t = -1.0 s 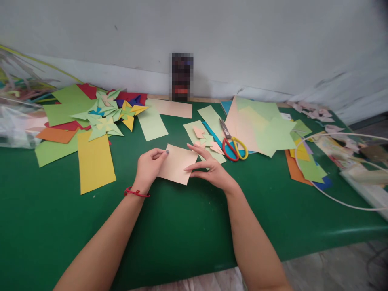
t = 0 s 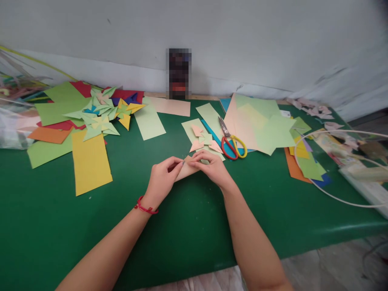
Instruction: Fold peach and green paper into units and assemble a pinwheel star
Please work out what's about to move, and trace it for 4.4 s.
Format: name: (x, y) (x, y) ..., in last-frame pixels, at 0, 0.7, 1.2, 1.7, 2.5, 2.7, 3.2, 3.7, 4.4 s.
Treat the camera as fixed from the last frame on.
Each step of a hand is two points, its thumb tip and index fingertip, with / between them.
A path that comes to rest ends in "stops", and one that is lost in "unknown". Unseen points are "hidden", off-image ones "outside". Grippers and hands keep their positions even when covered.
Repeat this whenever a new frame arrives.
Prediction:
peach paper square: (187, 169) (191, 169) (189, 169) (189, 169) (189, 169) (189, 170) (192, 171) (192, 169) (189, 159)
left hand: (183, 163)/(185, 166) (185, 164)/(187, 165) (185, 164)/(184, 166) (184, 164)/(184, 166) (185, 164)/(183, 167) (184, 164)/(184, 167) (186, 166)/(185, 169) (186, 169)/(183, 173) (192, 164)/(189, 155)
right hand: (191, 163)/(191, 164) (195, 161)/(194, 158) (194, 160)/(193, 161) (193, 161)/(190, 160) (194, 161)/(191, 160) (194, 160)/(191, 160) (193, 161)/(191, 161) (195, 158)/(193, 160) (202, 150)/(200, 151)

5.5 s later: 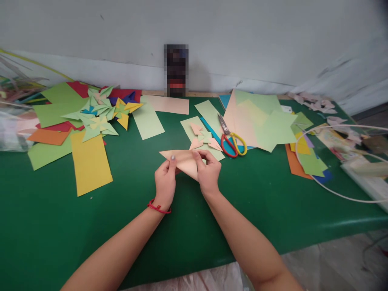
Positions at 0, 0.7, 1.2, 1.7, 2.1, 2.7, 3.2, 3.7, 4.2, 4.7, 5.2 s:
peach paper square: (184, 161) (185, 159) (184, 159) (184, 160) (184, 163) (186, 157) (189, 154) (192, 151) (181, 161) (183, 162) (185, 160)
left hand: (176, 158)/(181, 163) (174, 156)/(170, 156) (167, 152)/(168, 157) (177, 156)/(179, 153) (190, 164)/(190, 164) (194, 167)/(195, 171) (198, 171)/(196, 174) (197, 171)/(194, 179) (191, 164)/(186, 155) (183, 160)/(183, 164) (185, 161)/(181, 154)
right hand: (197, 152)/(194, 152) (197, 151)/(195, 152) (196, 151)/(194, 152) (197, 151)/(195, 152) (195, 152)/(193, 154) (200, 150)/(198, 151) (204, 149)/(201, 150) (207, 147)/(204, 148) (194, 153)/(192, 154) (196, 154)/(194, 155) (200, 152)/(197, 152)

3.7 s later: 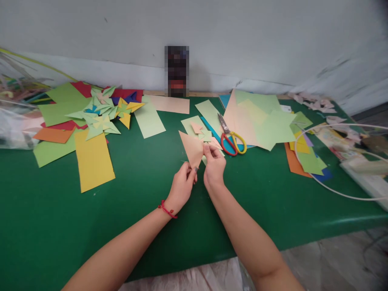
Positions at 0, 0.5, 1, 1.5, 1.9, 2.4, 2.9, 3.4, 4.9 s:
peach paper square: (193, 149) (181, 159) (184, 160) (186, 157) (186, 159) (184, 159) (192, 154) (192, 165) (187, 161)
left hand: (198, 168)/(195, 176) (191, 162)/(186, 153) (184, 158)/(184, 162) (186, 158)/(182, 151) (160, 146)/(172, 147) (195, 165)/(195, 167) (203, 184)/(205, 181) (186, 176)/(191, 176) (173, 166)/(183, 163)
right hand: (207, 145)/(204, 147) (195, 151)/(192, 152) (197, 151)/(194, 152) (200, 149)/(197, 150) (198, 150)/(195, 151) (197, 151)/(194, 152) (204, 144)/(202, 146) (189, 153)/(189, 155) (203, 164)/(197, 168)

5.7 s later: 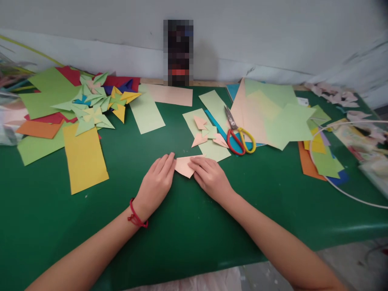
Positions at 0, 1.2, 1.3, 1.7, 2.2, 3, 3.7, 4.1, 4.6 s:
peach paper square: (185, 166) (188, 164) (188, 164) (187, 165) (190, 162) (188, 164) (186, 147) (191, 151) (192, 154)
left hand: (170, 173)/(178, 162) (182, 166)/(183, 164) (182, 166)/(183, 164) (182, 166)/(184, 165) (186, 168)/(185, 163) (181, 164)/(185, 165) (190, 154)/(185, 159) (195, 161)/(188, 163) (195, 164)/(192, 171)
right hand: (196, 172)/(189, 165) (193, 163)/(195, 167) (193, 163)/(195, 168) (192, 163)/(196, 168) (190, 166)/(194, 168) (199, 167)/(195, 167) (207, 149)/(197, 154) (194, 153)/(196, 158) (191, 155)/(196, 160)

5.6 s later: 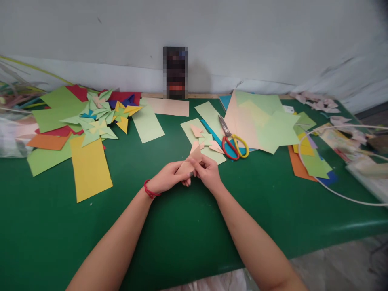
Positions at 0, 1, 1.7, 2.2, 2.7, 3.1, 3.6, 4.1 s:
peach paper square: (192, 160) (181, 146) (190, 156) (195, 169) (187, 166) (184, 165) stops
left hand: (194, 173)/(193, 175) (180, 158)/(187, 152) (181, 165)/(190, 159) (189, 174)/(196, 169) (181, 172)/(181, 174) (179, 171)/(178, 173) (177, 168)/(178, 168) (176, 165)/(178, 165)
right hand: (191, 160)/(196, 168) (184, 168)/(185, 149) (198, 157)/(199, 148) (199, 163)/(195, 151) (192, 176)/(190, 170) (194, 169)/(193, 170) (193, 166)/(197, 169) (192, 164)/(197, 168)

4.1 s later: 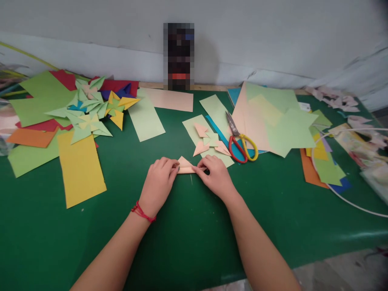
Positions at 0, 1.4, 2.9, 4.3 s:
left hand: (177, 168)/(179, 168) (177, 170)/(182, 167) (185, 171)/(182, 168) (176, 171)/(170, 169)

